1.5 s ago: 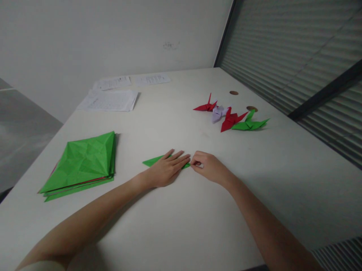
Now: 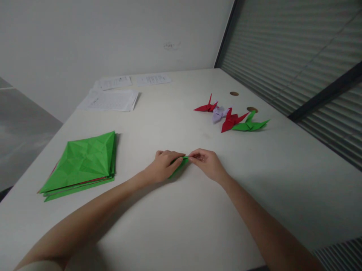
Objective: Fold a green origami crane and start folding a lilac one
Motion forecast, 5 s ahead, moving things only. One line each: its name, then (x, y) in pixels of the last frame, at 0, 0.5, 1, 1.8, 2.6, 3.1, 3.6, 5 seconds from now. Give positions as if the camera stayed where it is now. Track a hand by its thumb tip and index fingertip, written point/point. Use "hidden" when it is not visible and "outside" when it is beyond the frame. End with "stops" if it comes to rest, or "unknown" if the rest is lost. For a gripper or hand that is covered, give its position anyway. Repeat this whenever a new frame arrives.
partly folded green origami crane: (174, 167) (181, 187) (183, 186) (185, 190) (188, 192) (191, 192) (189, 191) (187, 185)
right hand: (188, 158)/(188, 158) (188, 157)/(189, 149) (185, 161)/(186, 157) (183, 163)/(183, 159) (183, 163)/(184, 162) (184, 161)/(185, 159) (184, 159)/(184, 160) (189, 153)/(191, 155)

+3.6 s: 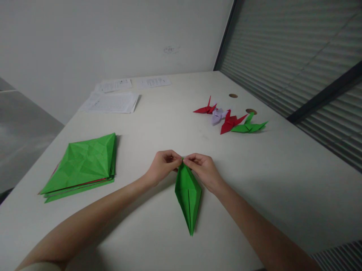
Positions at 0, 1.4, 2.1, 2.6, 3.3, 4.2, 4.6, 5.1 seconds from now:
partly folded green origami crane: (188, 193) (185, 186) (172, 189) (170, 189) (169, 189) (176, 195) (177, 196) (178, 193)
left hand: (186, 161)/(182, 162) (185, 157)/(187, 162) (189, 172)/(187, 167) (190, 166)/(189, 167) (189, 165)/(189, 166) (190, 168)/(186, 168) (189, 167)/(186, 166) (188, 163)/(186, 165)
right hand: (183, 160)/(183, 161) (188, 155)/(190, 157) (187, 163)/(189, 160) stops

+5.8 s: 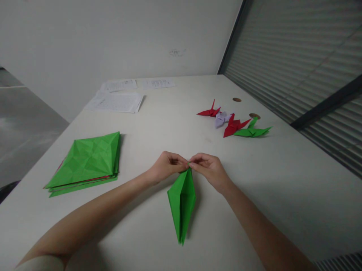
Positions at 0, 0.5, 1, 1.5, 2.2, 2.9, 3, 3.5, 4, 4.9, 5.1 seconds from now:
left hand: (191, 168)/(190, 167) (192, 164)/(190, 166) (190, 162)/(187, 162) (190, 162)/(187, 163) (191, 162)/(188, 163) (189, 161)/(187, 161) (189, 161)/(186, 161) (190, 162)/(187, 161) (189, 161)/(187, 162) (187, 157)/(187, 161) (185, 157)/(187, 161)

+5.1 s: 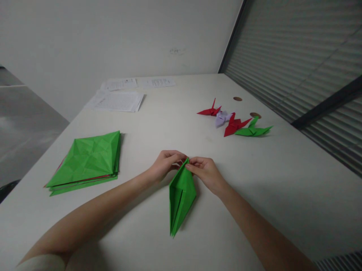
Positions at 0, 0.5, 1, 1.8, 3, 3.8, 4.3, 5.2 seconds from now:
partly folded green origami crane: (182, 194) (182, 195) (182, 188) (183, 190) (180, 195) (179, 197) (178, 196) (191, 184)
left hand: (185, 156)/(187, 160) (190, 159)/(185, 162) (190, 160)/(187, 163) (193, 162)/(190, 166) (194, 169)/(189, 174) (194, 170)/(188, 176) (193, 169)/(187, 174) (196, 187)/(202, 165)
right hand: (184, 166)/(185, 166) (182, 167)/(184, 167) (188, 161)/(189, 161) (188, 160)/(191, 163) (189, 160)/(191, 165) (190, 162)/(191, 163) (190, 160)/(190, 165) (196, 154)/(198, 156)

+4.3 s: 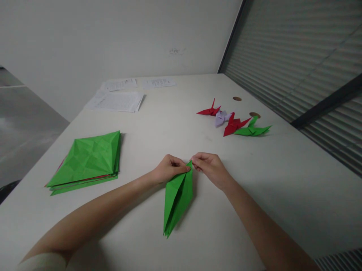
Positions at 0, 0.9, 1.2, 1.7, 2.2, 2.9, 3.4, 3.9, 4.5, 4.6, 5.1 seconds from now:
partly folded green origami crane: (178, 195) (191, 183) (197, 184) (198, 183) (187, 167) stops
left hand: (193, 169)/(187, 174) (196, 186)/(202, 164) (199, 199)/(202, 178) (197, 198)/(206, 183) (189, 177)/(195, 167) (187, 173)/(192, 162) (187, 173)/(191, 158) (187, 173)/(194, 162) (189, 174)/(193, 161) (189, 174)/(193, 161) (187, 171)/(193, 162)
right hand: (190, 160)/(190, 164) (196, 153)/(197, 155) (197, 154)/(197, 157) (198, 154)/(199, 154) (196, 155)/(192, 153) (193, 163)/(190, 161) (196, 168)/(192, 162) (206, 181)/(197, 173) (209, 190)/(196, 183) (210, 190)/(196, 184) (201, 191)/(193, 187)

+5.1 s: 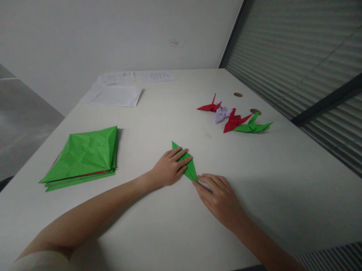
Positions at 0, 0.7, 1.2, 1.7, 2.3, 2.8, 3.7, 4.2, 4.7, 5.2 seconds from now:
partly folded green origami crane: (185, 162) (176, 163) (176, 163) (175, 163) (174, 164) (175, 164) (175, 163) (175, 163) (177, 163) (183, 162)
left hand: (186, 167)/(192, 158) (187, 169)/(191, 166) (190, 169)/(188, 165) (187, 165)/(186, 166) (188, 165)/(186, 167) (188, 164)/(186, 166) (188, 165)/(186, 167) (187, 165)/(187, 165) (185, 164)/(188, 163) (186, 167)/(189, 169)
right hand: (200, 187)/(192, 183) (202, 166)/(198, 165) (199, 168)/(198, 166) (197, 167)/(197, 167) (196, 165)/(198, 167) (197, 163)/(197, 166) (195, 164)/(199, 162) (195, 170)/(189, 164) (196, 169)/(192, 166) (190, 166)/(199, 164)

